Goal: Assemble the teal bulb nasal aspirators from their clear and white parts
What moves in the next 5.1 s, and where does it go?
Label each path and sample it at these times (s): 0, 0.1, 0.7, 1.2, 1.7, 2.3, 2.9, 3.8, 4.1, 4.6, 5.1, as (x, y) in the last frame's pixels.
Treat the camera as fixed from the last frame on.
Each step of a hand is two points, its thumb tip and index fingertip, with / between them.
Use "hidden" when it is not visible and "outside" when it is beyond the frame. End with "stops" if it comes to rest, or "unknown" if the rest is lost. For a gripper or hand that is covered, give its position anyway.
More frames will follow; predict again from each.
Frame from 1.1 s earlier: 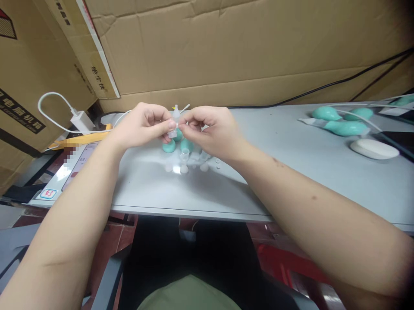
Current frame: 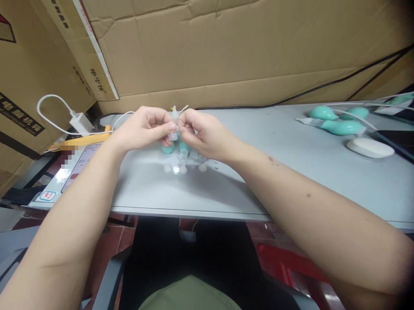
clear plastic nozzle: (173, 134) (173, 135) (173, 129) (172, 131) (174, 126) (173, 128) (174, 133) (174, 130) (176, 130) (171, 126) (173, 130)
left hand: (188, 131)/(172, 134) (187, 133)/(171, 135) (186, 117)/(170, 127) (186, 120)/(171, 129) (186, 114)/(171, 125) (185, 116)/(170, 126) (187, 122)/(172, 133) (186, 119)/(172, 129) (187, 116)/(172, 129) (182, 112)/(167, 123) (184, 117)/(170, 127)
right hand: (179, 130)/(188, 133) (177, 131)/(188, 134) (174, 124)/(174, 127) (176, 126)/(178, 128) (177, 123)/(173, 122) (179, 122)/(177, 125) (179, 123)/(186, 129) (182, 119)/(179, 127) (187, 117)/(180, 124) (180, 119)/(176, 118) (181, 119)/(178, 126)

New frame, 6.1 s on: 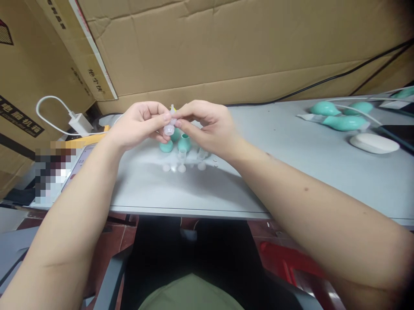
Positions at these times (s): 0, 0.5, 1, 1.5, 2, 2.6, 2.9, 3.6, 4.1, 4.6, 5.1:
clear plastic nozzle: (169, 128) (166, 131) (163, 148) (164, 155) stops
small white tip: (166, 167) (166, 167) (166, 167) (166, 167) (166, 166) (170, 127) (174, 126) (173, 114) stops
left hand: (179, 114)/(167, 123) (177, 118)/(163, 124) (164, 149)/(158, 150) (160, 159)/(157, 153) (163, 166)/(163, 168) (176, 137)/(167, 128) (178, 135)/(173, 127) (179, 120)/(171, 114) (178, 120)/(171, 115) (181, 119)/(169, 115) (186, 120)/(174, 119)
right hand: (172, 121)/(171, 125) (178, 121)/(177, 129) (175, 144)/(175, 153) (175, 148)/(175, 157) (176, 137)/(182, 148) (174, 124)/(171, 128) (176, 122)/(175, 125) (176, 114)/(177, 117) (175, 114)/(180, 118) (170, 108)/(176, 114) (179, 113)/(181, 113)

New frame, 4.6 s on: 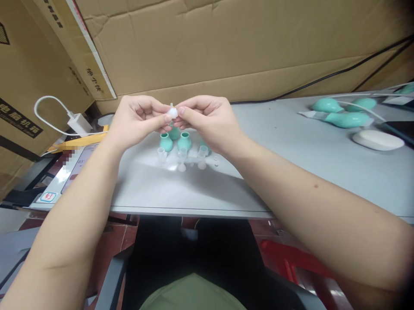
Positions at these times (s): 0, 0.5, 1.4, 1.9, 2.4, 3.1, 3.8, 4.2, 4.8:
small white tip: (172, 113) (174, 114) (166, 129) (164, 149) (161, 167) stops
teal rubber bulb: (174, 133) (174, 133) (174, 133) (174, 133) (174, 133) (179, 113) (164, 111) (154, 135) (162, 127)
clear plastic nozzle: (172, 114) (172, 114) (172, 114) (172, 114) (172, 114) (209, 101) (223, 94) (209, 108) (204, 111)
small white tip: (172, 106) (172, 106) (172, 106) (172, 106) (172, 106) (224, 95) (222, 99) (221, 101) (213, 106)
left hand: (180, 118)/(168, 114) (185, 119)/(173, 118) (171, 132)/(167, 129) (154, 165)/(160, 172) unknown
right hand: (168, 107)/(175, 113) (179, 111)/(180, 111) (180, 127)/(176, 128) (178, 160)/(177, 160) (174, 127)/(179, 121) (184, 104)/(205, 103) (219, 60)/(223, 95) (193, 107)/(206, 110) (187, 114)/(197, 114)

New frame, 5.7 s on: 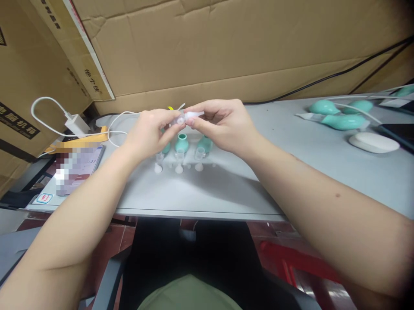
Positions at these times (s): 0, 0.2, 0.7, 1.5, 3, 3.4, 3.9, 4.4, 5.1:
clear plastic nozzle: (184, 118) (184, 116) (167, 118) (178, 131) (185, 134) (185, 136) (182, 121) (185, 117) (175, 137)
small white tip: (195, 115) (195, 112) (191, 167) (190, 172) stops
left hand: (186, 121)/(184, 125) (189, 118)/(180, 128) (170, 122)/(175, 111) (180, 137)/(186, 131) (186, 132)/(179, 143) (186, 134)/(181, 143) (196, 129)/(189, 122) (192, 120)/(188, 113) (173, 140)/(176, 136)
right hand: (181, 120)/(182, 119) (184, 113)/(183, 115) (196, 167)/(196, 172) (186, 131)/(187, 138) (188, 134)/(201, 136) (188, 134)/(194, 136) (182, 125)/(194, 128) (186, 121)/(194, 126) (195, 155)/(202, 160)

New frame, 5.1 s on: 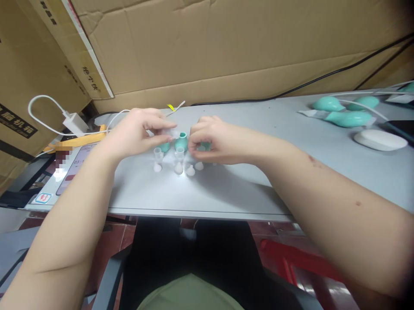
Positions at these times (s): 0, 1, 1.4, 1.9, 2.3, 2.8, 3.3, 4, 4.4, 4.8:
clear plastic nozzle: (174, 135) (188, 142) (193, 144) stops
small white tip: (190, 171) (190, 171) (190, 171) (190, 171) (190, 171) (190, 171) (191, 169) (177, 118) (190, 152) (179, 123)
left hand: (172, 139)/(175, 135) (179, 121)/(174, 115) (172, 119)/(170, 118) (172, 121)/(171, 120) (158, 108)/(159, 111) (167, 115)/(167, 116) (192, 174)/(196, 169) (173, 112)/(170, 117) (185, 149)/(183, 149) (174, 125)/(170, 127)
right hand: (195, 154)/(201, 159) (187, 126)/(195, 125) (187, 140)/(190, 141) (189, 126)/(197, 125) (228, 75)/(237, 98) (193, 105)/(214, 119) (212, 157)/(221, 158) (196, 152)/(199, 157) (217, 164)/(217, 166) (195, 163)/(190, 168)

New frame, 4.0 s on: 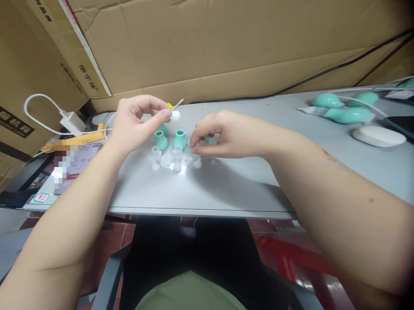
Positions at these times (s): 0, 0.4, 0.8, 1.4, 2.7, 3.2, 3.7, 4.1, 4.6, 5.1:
small white tip: (175, 115) (189, 150) (177, 121) (178, 118) (182, 121) (174, 125) (180, 135) (180, 125) (181, 127) (183, 125)
left hand: (171, 109)/(168, 115) (183, 147)/(181, 147) (172, 123)/(168, 125) (176, 121)/(172, 118) (180, 127)/(182, 118) (171, 127)/(176, 123) (176, 135)/(181, 135) (179, 130)/(181, 122) (186, 136)/(187, 129) (189, 132)/(190, 125)
right hand: (194, 150)/(197, 155) (216, 162)/(216, 164) (193, 161)/(189, 166) (190, 156)/(196, 164) (182, 120)/(189, 118) (197, 154)/(193, 160) (192, 164)/(201, 171) (176, 130)/(186, 131) (175, 132)/(188, 129) (175, 122)/(191, 125)

